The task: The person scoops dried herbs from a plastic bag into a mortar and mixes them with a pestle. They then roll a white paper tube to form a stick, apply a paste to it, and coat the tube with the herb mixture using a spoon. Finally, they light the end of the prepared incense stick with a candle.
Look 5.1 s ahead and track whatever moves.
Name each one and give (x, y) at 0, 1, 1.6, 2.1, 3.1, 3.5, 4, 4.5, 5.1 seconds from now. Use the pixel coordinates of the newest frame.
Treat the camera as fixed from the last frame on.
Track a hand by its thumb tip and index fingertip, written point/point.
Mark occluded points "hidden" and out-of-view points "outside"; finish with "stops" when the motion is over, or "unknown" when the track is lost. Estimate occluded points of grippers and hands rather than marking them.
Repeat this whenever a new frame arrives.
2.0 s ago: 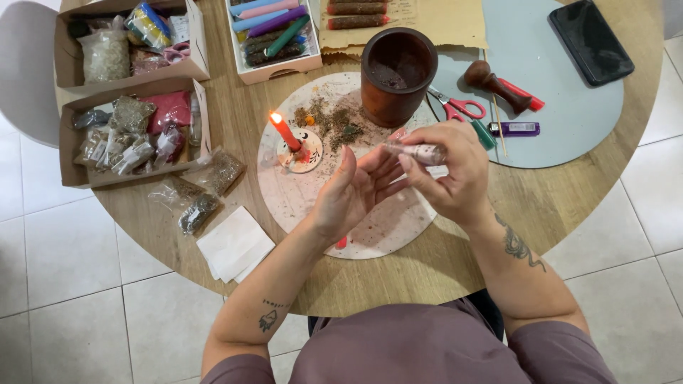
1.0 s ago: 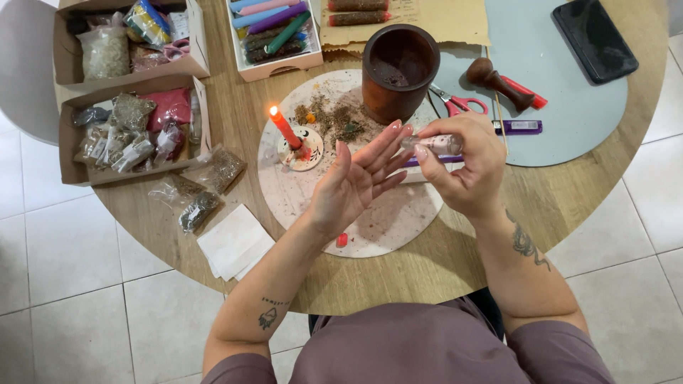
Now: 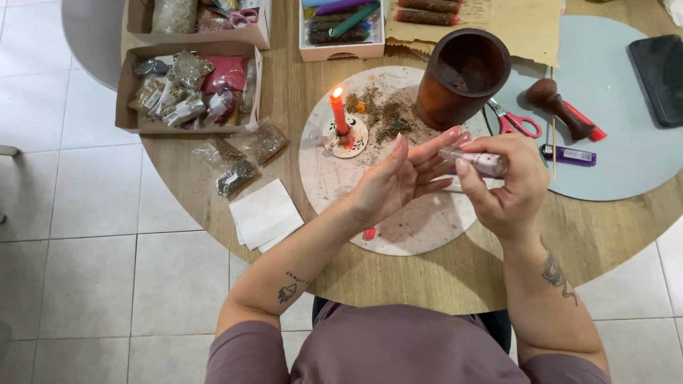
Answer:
small clear glass oil bottle: (476, 162) (484, 160) (483, 154) (556, 101) (493, 122) (487, 125) stops
purple taper candle: (483, 171) (483, 171) (483, 171) (483, 171) (483, 171) (467, 174) (470, 164) (631, 74) (640, 73)
left hand: (400, 134)/(458, 134) (396, 132)/(456, 129) (396, 131)/(455, 130) (382, 122)/(436, 108) (370, 119)/(425, 110) (374, 120)/(426, 111) (371, 118)/(424, 110) (382, 129)/(433, 121) (387, 130)/(435, 125)
right hand: (459, 159)/(469, 149) (465, 157)/(478, 150) (467, 153)/(480, 144) (545, 113)/(585, 117) (480, 134)/(521, 107) (497, 178)/(501, 167) (494, 170)/(500, 162) (593, 104)/(582, 83) (577, 107)/(579, 85)

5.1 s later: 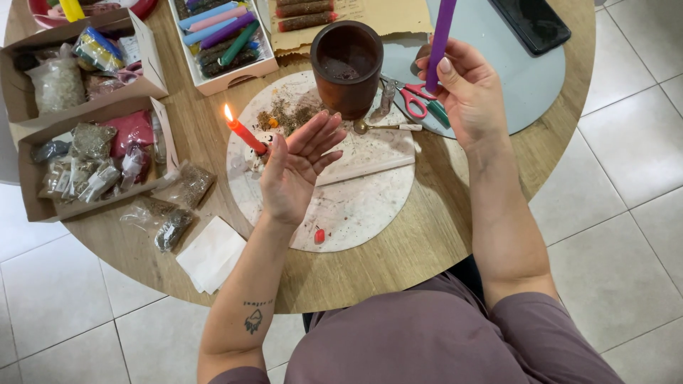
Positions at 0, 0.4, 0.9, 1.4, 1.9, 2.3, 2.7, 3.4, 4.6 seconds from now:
purple taper candle: (444, 21) (438, 21) (440, 22) (457, 21) (435, 15) (402, 32) (410, 26) (419, 53) (421, 49)
left hand: (277, 135)/(324, 116) (278, 136)/(324, 116) (276, 136)/(325, 116) (278, 137)/(327, 117) (299, 140)/(322, 119) (314, 147)/(328, 126) (337, 158)/(341, 136) (306, 153)/(324, 132) (308, 152)/(327, 133)
right hand: (437, 62)/(434, 42) (435, 65)/(431, 46) (434, 70)/(433, 49) (451, 60)/(435, 47) (440, 65)/(418, 73) (415, 93)/(393, 105) (428, 79)/(403, 98) (437, 75)/(410, 96) (435, 74)/(408, 97)

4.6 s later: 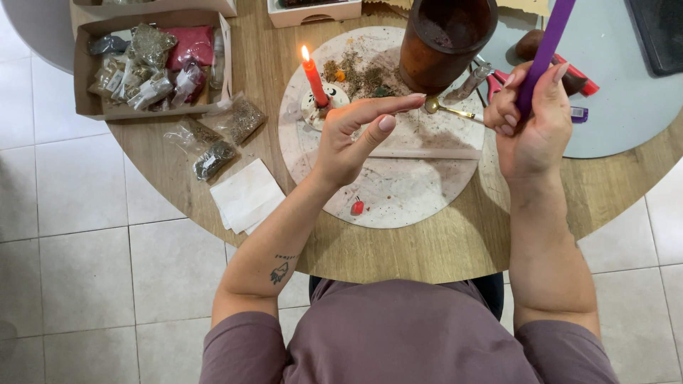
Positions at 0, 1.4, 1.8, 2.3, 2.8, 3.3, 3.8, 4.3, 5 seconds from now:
purple taper candle: (555, 32) (455, 135) stops
white taper candle: (420, 153) (421, 144) (397, 92) (370, 141) (415, 175) (414, 155) (420, 174) (404, 144) (418, 104)
left hand: (393, 118)/(416, 103) (373, 100)/(415, 92) (403, 114)/(421, 87) (280, 93)/(330, 89) (417, 174)/(401, 154) (388, 164)/(377, 148) (399, 149)/(399, 156) (328, 117)/(372, 111) (441, 161)/(457, 166)
right hand: (563, 66)/(513, 85) (475, 149)/(485, 140) (446, 136)/(447, 127) (430, 174)/(412, 204) (461, 187)/(448, 216) (488, 169)/(500, 162) (471, 175)/(474, 214) (455, 182)/(468, 173) (461, 177)/(458, 213)

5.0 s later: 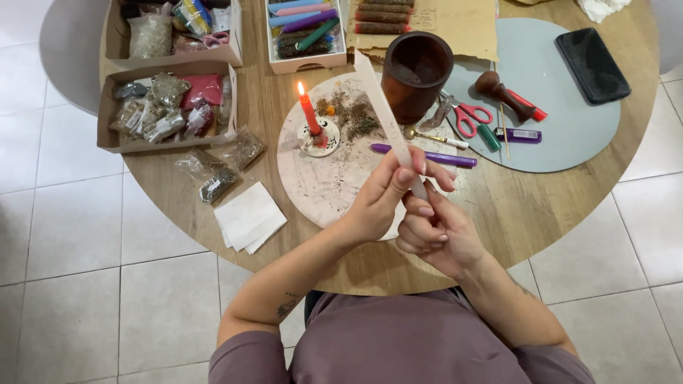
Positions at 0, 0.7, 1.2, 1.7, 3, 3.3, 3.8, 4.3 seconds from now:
white taper candle: (390, 126) (371, 130) (380, 137) (371, 141) (373, 148) (357, 161) (491, 162) (540, 183)
left hand: (409, 167)/(423, 172) (419, 169)/(425, 163) (383, 156)/(405, 169) (362, 138)/(381, 141) (357, 139)/(383, 144) (425, 180)/(426, 170) (429, 190)/(434, 191) (382, 160)/(434, 150)
right hand: (430, 185)/(430, 215) (415, 177)/(428, 177) (427, 186)/(423, 219) (410, 188)/(427, 181) (436, 180)/(421, 212) (431, 178)/(427, 174) (430, 181)/(430, 166) (473, 169)/(487, 151)

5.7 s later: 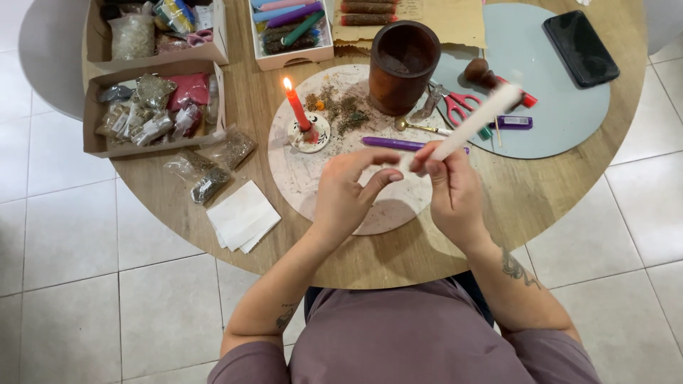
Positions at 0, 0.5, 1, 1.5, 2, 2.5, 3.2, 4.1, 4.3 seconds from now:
white taper candle: (470, 127) (378, 153) (378, 162) stops
small gold spoon with white handle: (427, 128) (427, 128) (427, 128) (427, 128) (427, 128) (431, 123) (417, 43) (437, 46) (437, 49)
small red cap: (343, 216) (343, 216) (317, 170) (310, 169) (310, 169) (310, 169) hidden hidden hidden
left hand: (405, 173)/(406, 155) (344, 172)/(335, 154) (315, 172)/(317, 168) (310, 151)/(294, 136) (317, 125)/(300, 126) (306, 127)/(294, 112) (357, 179)/(356, 159) (342, 171)/(341, 162) (342, 166)/(341, 158)
right hand: (430, 160)/(418, 158) (423, 162)/(419, 151) (405, 170)/(401, 154) (442, 142)/(442, 137) (440, 125)/(446, 124) (444, 123)/(453, 120) (437, 31)/(425, 33) (464, 34)/(453, 43) (467, 43)/(454, 50)

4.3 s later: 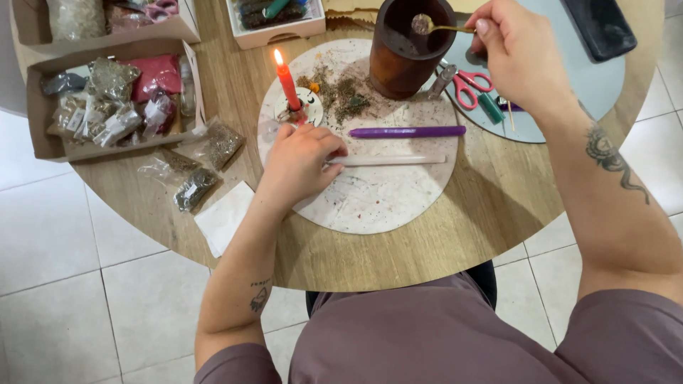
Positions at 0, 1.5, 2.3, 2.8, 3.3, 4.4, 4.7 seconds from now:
small gold spoon with white handle: (450, 29) (373, 138) (388, 142) (398, 141) (410, 141) (432, 142) (436, 144)
right hand: (487, 22)/(471, 30) (385, 134)/(367, 129) (401, 140)/(384, 138) (411, 142)/(396, 138) (423, 142)/(407, 134) (446, 145)/(432, 139) (450, 145)/(438, 141)

